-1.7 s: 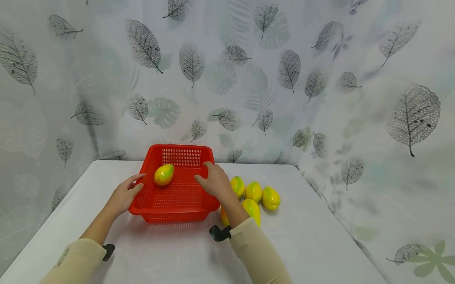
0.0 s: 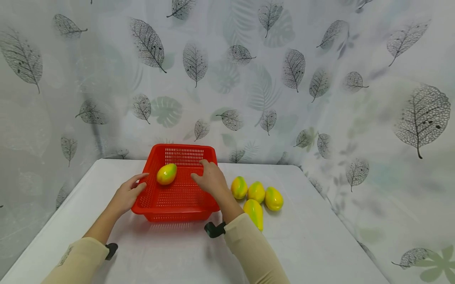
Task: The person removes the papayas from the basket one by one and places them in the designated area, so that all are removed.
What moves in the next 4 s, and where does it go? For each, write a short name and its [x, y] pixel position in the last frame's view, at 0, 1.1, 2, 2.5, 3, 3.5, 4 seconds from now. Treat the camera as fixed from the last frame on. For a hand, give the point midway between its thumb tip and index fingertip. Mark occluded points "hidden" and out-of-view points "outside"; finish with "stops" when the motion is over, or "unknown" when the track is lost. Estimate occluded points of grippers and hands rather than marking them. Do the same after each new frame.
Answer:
right hand: [198, 168] [194, 168] [189, 164] [186, 162] [184, 159] [182, 160] [178, 161]

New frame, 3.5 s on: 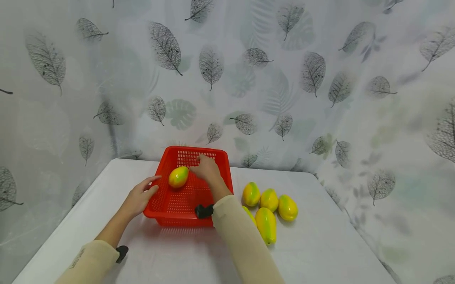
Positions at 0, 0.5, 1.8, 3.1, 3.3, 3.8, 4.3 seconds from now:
right hand: [195, 164] [191, 165] [189, 166] [174, 174] [174, 175] [174, 179] [177, 179]

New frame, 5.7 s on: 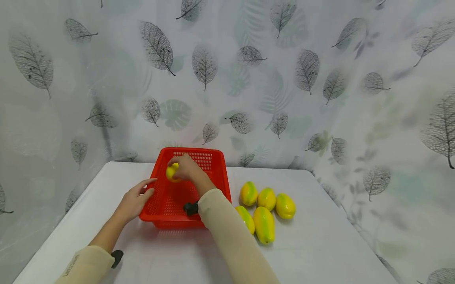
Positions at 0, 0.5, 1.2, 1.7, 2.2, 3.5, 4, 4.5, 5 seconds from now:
yellow-green papaya: [174, 171] [175, 169] [179, 166] [185, 167] [189, 168] [199, 171] [204, 173] [209, 174] [214, 175]
right hand: [173, 173] [173, 172] [177, 170] [183, 172] [187, 174] [198, 177] [203, 179] [208, 180] [212, 181]

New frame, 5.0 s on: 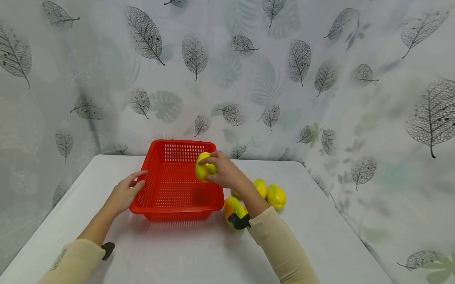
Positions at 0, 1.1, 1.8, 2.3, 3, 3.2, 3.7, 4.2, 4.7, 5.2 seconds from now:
yellow-green papaya: [205, 167] [220, 170] [228, 174] [234, 177] [241, 181] [243, 182] [249, 186] [258, 193] [262, 195] [269, 200]
right hand: [204, 172] [218, 175] [226, 179] [232, 182] [240, 186] [242, 188] [248, 192] [256, 198] [263, 201] [268, 207]

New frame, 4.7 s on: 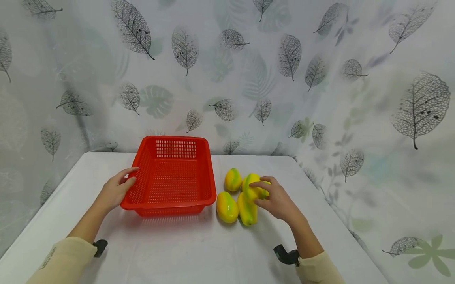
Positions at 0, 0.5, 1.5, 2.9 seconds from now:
yellow-green papaya: [254, 189] [260, 193] [266, 204] [262, 213]
right hand: [254, 194] [259, 200] [265, 210] [263, 210]

